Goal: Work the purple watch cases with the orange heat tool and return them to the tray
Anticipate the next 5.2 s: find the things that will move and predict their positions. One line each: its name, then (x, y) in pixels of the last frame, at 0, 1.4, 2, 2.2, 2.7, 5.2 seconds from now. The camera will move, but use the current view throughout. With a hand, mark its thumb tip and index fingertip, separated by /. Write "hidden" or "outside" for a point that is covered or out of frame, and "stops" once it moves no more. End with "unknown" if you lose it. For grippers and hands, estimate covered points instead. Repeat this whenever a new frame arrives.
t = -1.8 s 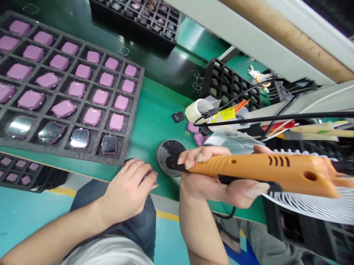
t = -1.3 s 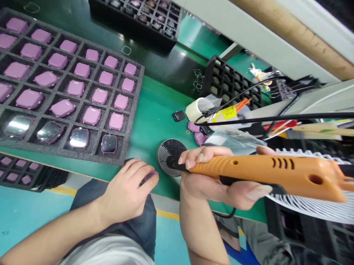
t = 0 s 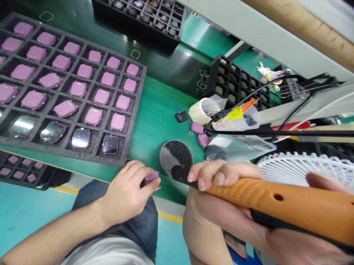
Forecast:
orange electric tool: (282, 202) hidden (266, 174) (261, 171) (264, 174) hidden
left hand: (155, 183)/(160, 181) (155, 183)/(159, 179) (153, 184)/(157, 175) (157, 188)/(157, 175) (156, 185)/(159, 179) outside

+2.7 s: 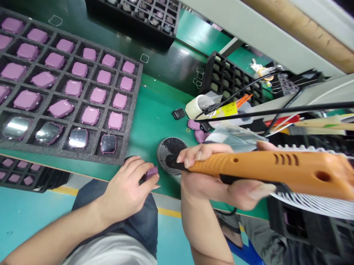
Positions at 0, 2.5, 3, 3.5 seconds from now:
orange electric tool: (259, 167) hidden hidden (283, 173)
purple watch case: (3, 95) (3, 95) outside (111, 150)
left hand: (155, 182)/(159, 176) outside (9, 82)/outside (107, 170)/(123, 160)

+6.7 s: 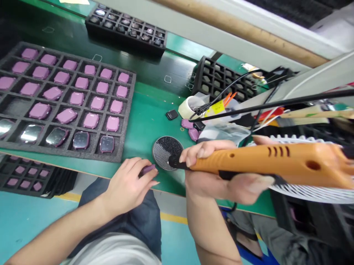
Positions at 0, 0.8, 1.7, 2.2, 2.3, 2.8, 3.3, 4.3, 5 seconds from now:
orange electric tool: (254, 162) (233, 148) (234, 165) (224, 172) (222, 173) (256, 165) (247, 160) (258, 179) (236, 172)
purple watch case: (148, 169) (150, 170) (151, 171) (151, 171) (150, 170) (151, 174) (151, 177) (150, 173) (150, 172)
right hand: (263, 178)/(240, 139) (242, 156)/(226, 139) (246, 192)/(229, 145) (216, 190)/(191, 162) (215, 189)/(191, 159) (277, 184)/(261, 147) (253, 171)/(248, 145) (293, 215)/(250, 152) (266, 204)/(230, 150)

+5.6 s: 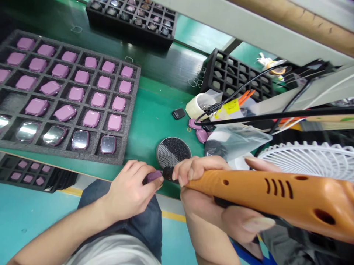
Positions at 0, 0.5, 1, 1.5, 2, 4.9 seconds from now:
orange electric tool: (254, 191) (263, 177) (269, 166) (280, 172) (263, 187) (280, 172)
purple watch case: (154, 176) (153, 176) (155, 176) (154, 176) (153, 174) (5, 109)
left hand: (158, 183)/(160, 181) (158, 183)/(161, 180) (157, 186)/(161, 176) (157, 186)/(162, 179) (158, 186)/(160, 179) (21, 100)/(23, 105)

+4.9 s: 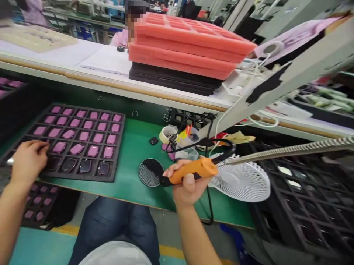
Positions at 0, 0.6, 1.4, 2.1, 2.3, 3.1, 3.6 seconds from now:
orange electric tool: (189, 172) (179, 168) (183, 172) (191, 178) (189, 179) stops
purple watch case: (42, 148) (45, 145) (50, 141) stops
purple watch case: (59, 147) (63, 145) (137, 183) stops
left hand: (53, 142)/(52, 144) (68, 148)/(62, 140) (141, 190)/(143, 187) (145, 188)/(145, 180) (146, 186)/(147, 182) (145, 185)/(146, 185) (144, 183)/(144, 186)
right hand: (187, 170)/(194, 162) (178, 171)/(183, 159) (186, 179)/(185, 161) (201, 190)/(192, 164) (203, 192)/(191, 164) (205, 193)/(192, 166) (197, 194)/(189, 167)

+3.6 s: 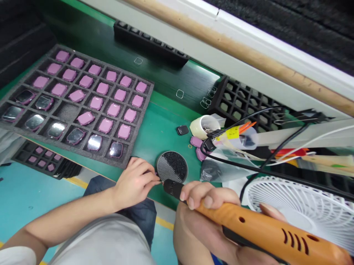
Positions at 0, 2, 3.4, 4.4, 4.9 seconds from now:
orange electric tool: (260, 228) (211, 192) (250, 204) (238, 205) (231, 206)
left hand: (158, 178)/(159, 181) (153, 183)/(157, 179) (155, 189)/(158, 183) stops
right hand: outside/(268, 205) (222, 224)/(220, 173) (265, 233)/(250, 181) unknown

